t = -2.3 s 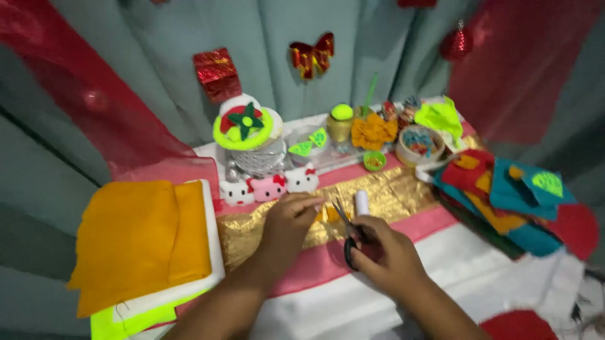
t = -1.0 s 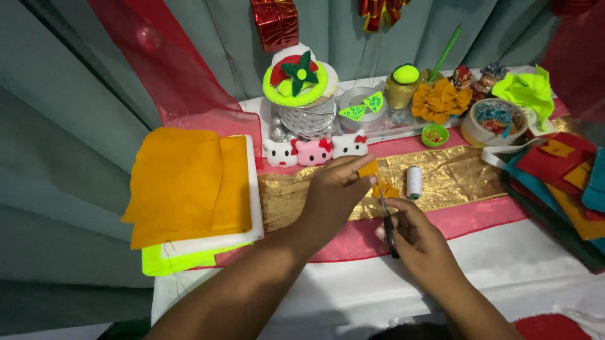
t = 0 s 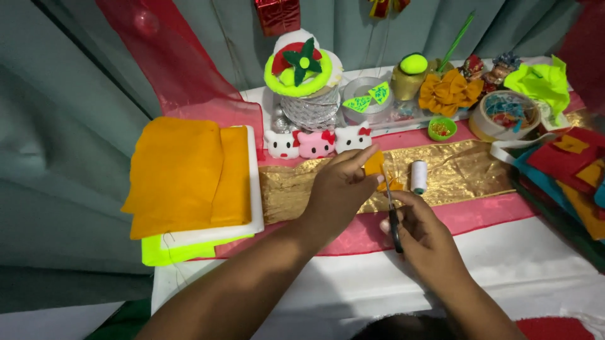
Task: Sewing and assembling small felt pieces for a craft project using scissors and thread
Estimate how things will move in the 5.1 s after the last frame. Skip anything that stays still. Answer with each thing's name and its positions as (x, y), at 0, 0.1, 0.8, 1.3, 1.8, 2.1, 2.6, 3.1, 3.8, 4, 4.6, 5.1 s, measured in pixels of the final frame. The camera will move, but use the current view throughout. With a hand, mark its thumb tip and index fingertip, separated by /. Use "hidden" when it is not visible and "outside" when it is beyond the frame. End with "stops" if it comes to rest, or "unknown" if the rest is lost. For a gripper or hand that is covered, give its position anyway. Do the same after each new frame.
black-handled scissors: (392, 213) (392, 212) (390, 210) (394, 211) (397, 209) (399, 208) (404, 208) (404, 207) (448, 186) (439, 172) (451, 183) (465, 195)
small orange felt piece: (374, 164) (374, 165) (374, 165) (377, 166) (379, 169) (381, 169) (384, 174) (386, 173) (372, 170) (366, 165) (373, 173) (361, 161)
left hand: (381, 176)/(378, 142) (381, 176)/(378, 144) (379, 177)/(375, 144) (381, 179)/(378, 146) (383, 182)/(382, 150) (383, 180)/(381, 147) (391, 185)/(388, 149) (389, 188)/(387, 154) (370, 168)/(368, 141) (363, 162)/(363, 135) (369, 168)/(350, 123) (355, 156)/(347, 127)
right hand: (392, 222)/(390, 194) (391, 222)/(389, 194) (394, 221)/(389, 193) (392, 220)/(389, 194) (396, 220)/(392, 194) (399, 220)/(393, 193) (393, 219)/(397, 194) (401, 217)/(397, 194) (471, 200)/(461, 202) (430, 167)/(445, 165) (369, 156)/(362, 153) (392, 138)/(390, 136)

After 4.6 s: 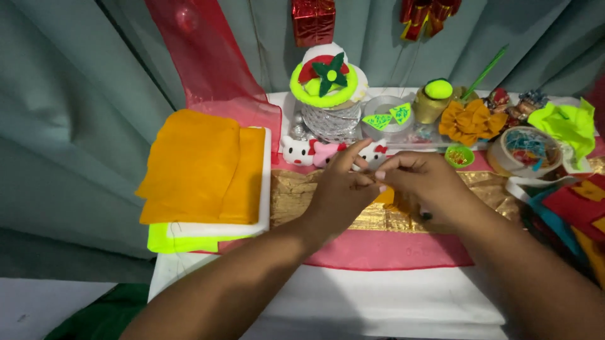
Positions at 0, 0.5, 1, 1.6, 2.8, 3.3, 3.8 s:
black-handled scissors: (470, 218) (487, 233) stops
small orange felt piece: (384, 194) (374, 180) (372, 173) (382, 167) (383, 162) (381, 165) (380, 168)
left hand: (381, 188)/(368, 141) (369, 174)/(364, 144) (366, 170)/(365, 145) (373, 169)/(367, 151) (371, 172)/(376, 170) (370, 175)/(373, 175) (370, 177)/(372, 177)
right hand: (382, 176)/(375, 172) (407, 161)/(405, 159) (401, 160)/(421, 173) (393, 173)/(390, 171) (396, 170)/(391, 167) (394, 171)/(390, 167) (389, 173)/(388, 169)

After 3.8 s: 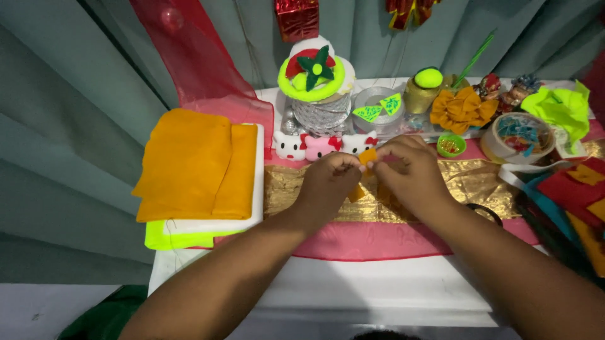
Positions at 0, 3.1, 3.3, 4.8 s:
small orange felt piece: (368, 159) (360, 196) (373, 202) (375, 165)
left hand: (358, 169)/(360, 168) (375, 202)/(373, 201) (372, 205)/(373, 201) (362, 176)/(368, 172)

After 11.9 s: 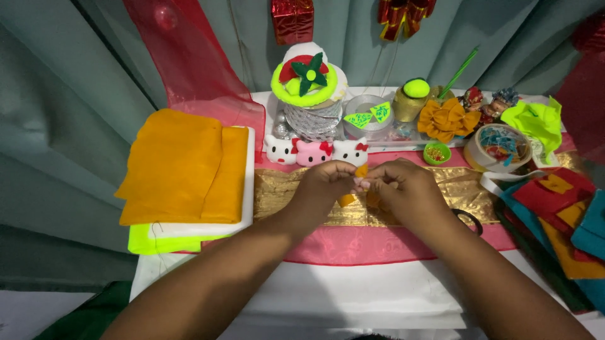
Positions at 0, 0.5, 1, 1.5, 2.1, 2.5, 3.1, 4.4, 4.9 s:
small orange felt piece: (361, 173) (358, 182) (363, 177) (357, 184) (363, 186) (365, 185) (362, 184) (360, 171) (371, 172)
left hand: (360, 179)/(362, 172) (356, 175)/(359, 171) (356, 186)/(361, 165) (359, 191)/(362, 179) (358, 188)/(357, 183) (361, 187)/(355, 185) (356, 186)/(352, 186) (354, 187)/(363, 159) (354, 178)/(361, 175)
right hand: (371, 183)/(366, 178) (363, 185)/(371, 178) (368, 182)/(377, 174) (365, 187)/(371, 181) (366, 190)/(371, 177) (368, 192)/(369, 176) (373, 189)/(370, 178) (372, 174)/(371, 166) (371, 176)/(372, 167)

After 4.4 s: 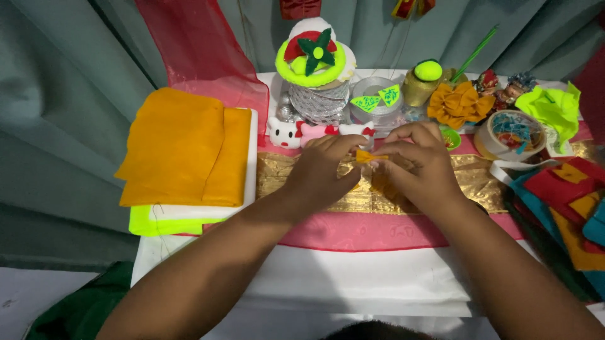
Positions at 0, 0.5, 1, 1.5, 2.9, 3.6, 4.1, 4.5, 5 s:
small orange felt piece: (366, 157) (376, 157) (362, 162) (362, 162) (364, 169) (360, 170) (365, 168) stops
left hand: (359, 173)/(369, 144) (359, 164)/(366, 161) (363, 172)/(370, 144) (365, 173)/(373, 145) (363, 163)/(357, 161) (363, 171)/(359, 164) (357, 164)/(352, 165) (358, 167)/(351, 170) (360, 171)/(354, 171)
right hand: (377, 160)/(377, 152) (377, 162)/(377, 153) (373, 165)/(374, 158) (373, 160)/(379, 157) (367, 169)/(373, 164) (372, 172)/(374, 164) (372, 180)/(369, 154) (370, 181)/(375, 163) (367, 180)/(374, 164)

